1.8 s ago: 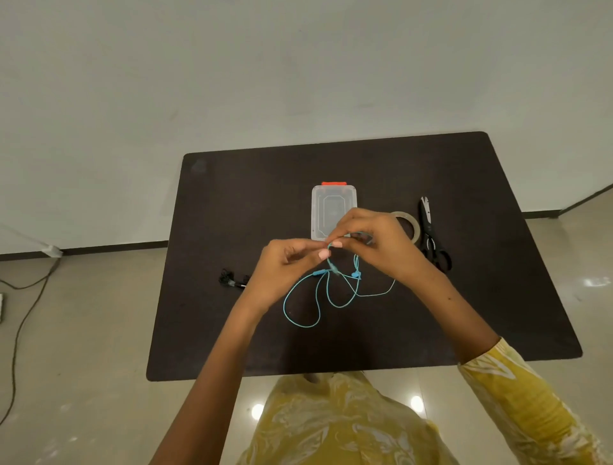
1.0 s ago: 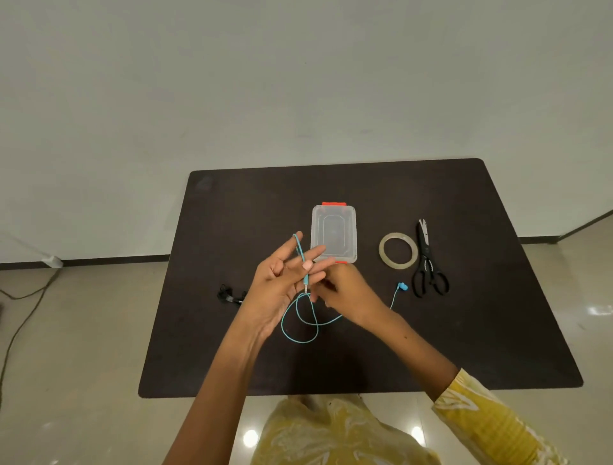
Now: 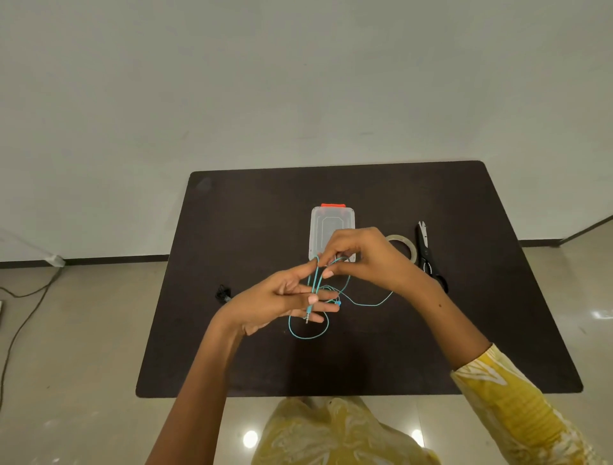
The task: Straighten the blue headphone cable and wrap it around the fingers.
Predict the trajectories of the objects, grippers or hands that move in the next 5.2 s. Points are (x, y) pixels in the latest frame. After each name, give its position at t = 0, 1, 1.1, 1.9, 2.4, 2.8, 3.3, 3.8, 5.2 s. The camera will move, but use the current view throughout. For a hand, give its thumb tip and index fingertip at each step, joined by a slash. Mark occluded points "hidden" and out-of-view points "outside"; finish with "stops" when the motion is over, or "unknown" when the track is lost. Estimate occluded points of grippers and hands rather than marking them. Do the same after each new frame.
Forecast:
blue wired earphones: (314, 293) (310, 278) (306, 272) (313, 280) (316, 289) (314, 296) (300, 265) (312, 286) (296, 272)
left hand: (322, 300)/(334, 260) (315, 282)/(325, 246) (310, 273)/(312, 240) (315, 290)/(325, 251) (319, 303)/(335, 264) (318, 302)/(336, 268) (304, 262)/(292, 234) (317, 296)/(326, 260) (307, 282)/(288, 250)
right hand: (323, 271)/(318, 263) (324, 286)/(314, 287) (319, 287)/(315, 295) (319, 260)/(313, 257) (325, 254)/(317, 251) (323, 266)/(312, 266) (305, 290)/(305, 297) (321, 269)/(317, 265) (310, 293)/(308, 288)

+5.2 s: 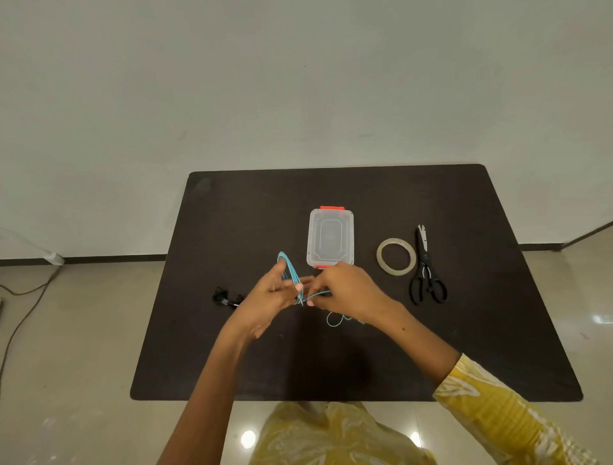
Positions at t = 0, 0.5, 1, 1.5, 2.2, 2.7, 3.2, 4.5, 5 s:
blue wired earphones: (292, 276) (307, 299) (309, 300) (291, 264) (303, 279) (317, 309) (315, 306) (300, 283) (292, 308)
left hand: (303, 287)/(285, 253) (312, 311)/(325, 274) (311, 308)/(326, 275) (296, 269)/(287, 236) (314, 296)/(320, 267) (323, 326)/(331, 285) (316, 317)/(330, 278) (310, 306)/(314, 278) (301, 313)/(308, 304)
right hand: (306, 299)/(304, 293) (311, 276)/(308, 270) (317, 264)/(313, 263) (304, 282)/(300, 296) (313, 294)/(309, 288) (326, 273)/(322, 266) (324, 263)/(321, 259) (307, 305)/(309, 300) (320, 297)/(319, 291)

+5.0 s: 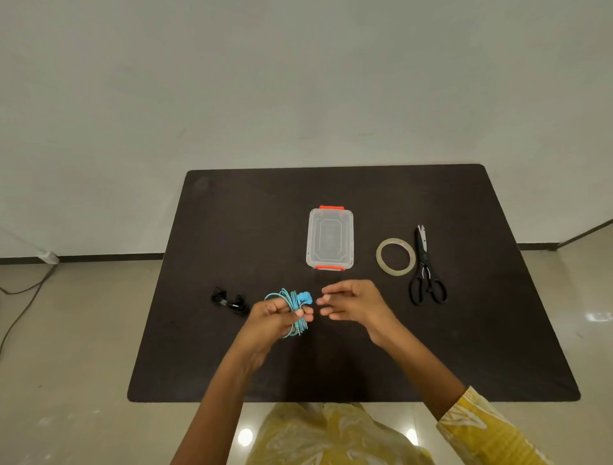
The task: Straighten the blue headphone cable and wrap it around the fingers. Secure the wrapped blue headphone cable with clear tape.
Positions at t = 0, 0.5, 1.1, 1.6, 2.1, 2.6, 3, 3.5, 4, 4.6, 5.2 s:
blue wired earphones: (292, 310) (307, 306) (308, 303) (294, 303) (291, 294) (277, 287) (262, 281) (278, 272) (344, 263) (356, 266) (352, 257)
roll of clear tape: (396, 257) (396, 257) (396, 257) (396, 257) (396, 257) (396, 257) (396, 257) (396, 257) (396, 255) (385, 268) (378, 280)
left hand: (302, 314)/(309, 305) (301, 304)/(315, 291) (310, 305)/(307, 295) (304, 311)/(309, 299) (301, 295)/(313, 291) (287, 291)/(296, 287) (269, 283)/(280, 280) (282, 273)/(293, 270) (343, 256)/(345, 253) (359, 263)/(362, 257) (356, 254)/(360, 251)
right hand: (321, 298)/(320, 292) (317, 297)/(304, 304) (319, 299)/(320, 287) (297, 314)/(297, 298) (298, 304)/(296, 284) (285, 294)/(283, 286) (271, 285)/(267, 272) (284, 285)/(284, 268) (387, 263)/(387, 259) (400, 284)/(389, 275) (400, 305)/(395, 296)

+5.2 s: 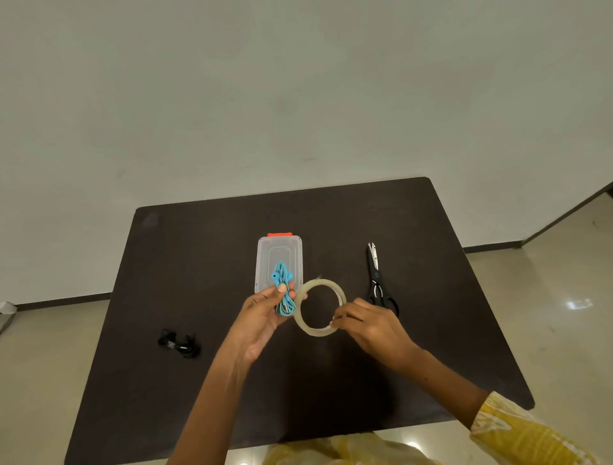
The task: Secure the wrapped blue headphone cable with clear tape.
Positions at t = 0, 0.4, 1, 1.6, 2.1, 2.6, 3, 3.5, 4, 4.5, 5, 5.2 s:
blue wired earphones: (284, 290) (286, 288) (294, 291) (278, 270) (292, 269) (293, 282) (287, 285) (282, 273) (313, 267) (314, 254) (320, 236) (318, 224)
roll of clear tape: (320, 308) (318, 301) (303, 307) (300, 295) (302, 290) (312, 319) (316, 319) (325, 313) (336, 305) (336, 295) (340, 275) (342, 266)
left hand: (285, 287)/(294, 282) (289, 288)/(297, 280) (294, 295)/(303, 291) (281, 271)/(289, 263) (293, 271)/(304, 272) (293, 282)/(303, 282) (289, 283)/(296, 280) (285, 269)/(293, 263) (316, 264)/(326, 261) (318, 252)/(325, 246) (325, 235)/(331, 232) (322, 222)/(325, 219)
right hand: (340, 333)/(332, 325) (341, 312)/(335, 305) (313, 281)/(310, 279) (304, 280)/(304, 278) (304, 281)/(301, 275) (300, 291)/(299, 279) (315, 302)/(307, 284) (323, 303)/(319, 298) (351, 299)/(347, 302) (368, 307)/(388, 297) (395, 282)/(375, 293) (426, 291)/(378, 302)

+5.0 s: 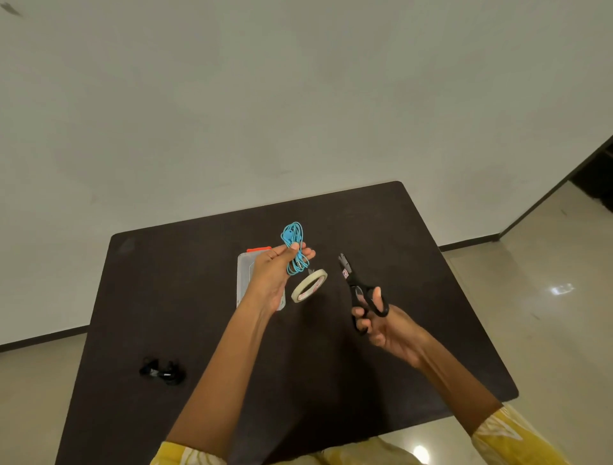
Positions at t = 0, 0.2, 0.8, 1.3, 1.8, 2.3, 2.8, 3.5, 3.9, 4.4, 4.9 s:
blue wired earphones: (294, 247) (292, 236) (298, 236) (302, 240) (275, 257) (262, 291) (261, 299) (256, 306) (255, 304) (259, 303) (269, 301)
roll of clear tape: (309, 286) (311, 276) (312, 273) (316, 271) (309, 299) (309, 299) (308, 305) (300, 307) stops
black-handled scissors: (357, 289) (363, 291) (329, 290) (330, 282) (349, 272) (334, 277) (305, 282) stops
strip of clear tape: hidden hidden hidden hidden (296, 268) (284, 300) (282, 311) (280, 312) (281, 308) (283, 303) (270, 308)
left hand: (299, 246)/(305, 242) (295, 234)/(299, 230) (301, 234)/(305, 230) (306, 239)/(309, 233) (278, 253)/(282, 247) (262, 288)/(266, 280) (263, 295)/(268, 286) (255, 301)/(265, 292) (255, 298)/(264, 290) (265, 301)/(271, 293) (271, 305)/(278, 295)
right hand: (370, 287)/(354, 299) (400, 292)/(356, 308) (372, 288)/(316, 308) (356, 290)/(324, 302) (348, 285)/(350, 292) (333, 294)/(349, 303) (324, 297)/(329, 295) (278, 317)/(281, 310) (294, 312)/(283, 309) (285, 305)/(287, 305) (265, 305)/(270, 304)

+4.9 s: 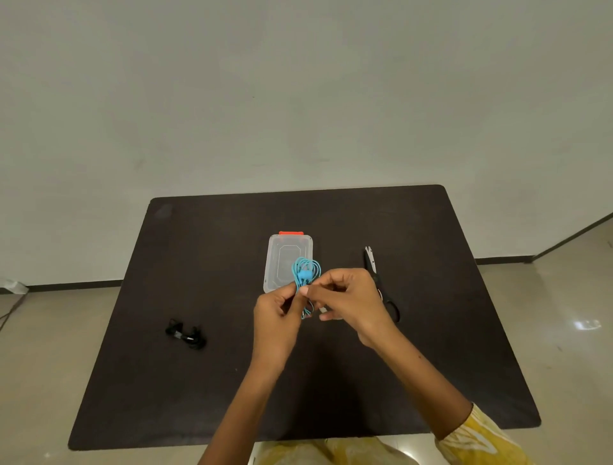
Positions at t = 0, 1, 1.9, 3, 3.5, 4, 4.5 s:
blue wired earphones: (306, 285) (306, 288) (315, 290) (320, 293) (318, 290) (317, 288) (321, 298)
left hand: (307, 289)/(315, 281) (301, 283)/(318, 282) (314, 283)/(331, 277) (316, 289)/(333, 295) (318, 294)/(326, 292) (317, 289)/(330, 294) (319, 297)/(338, 311)
right hand: (302, 288)/(306, 288) (316, 286)/(313, 286) (323, 293)/(311, 287) (326, 295)/(316, 292) (324, 295)/(320, 290) (328, 293)/(324, 289) (325, 307)/(317, 310)

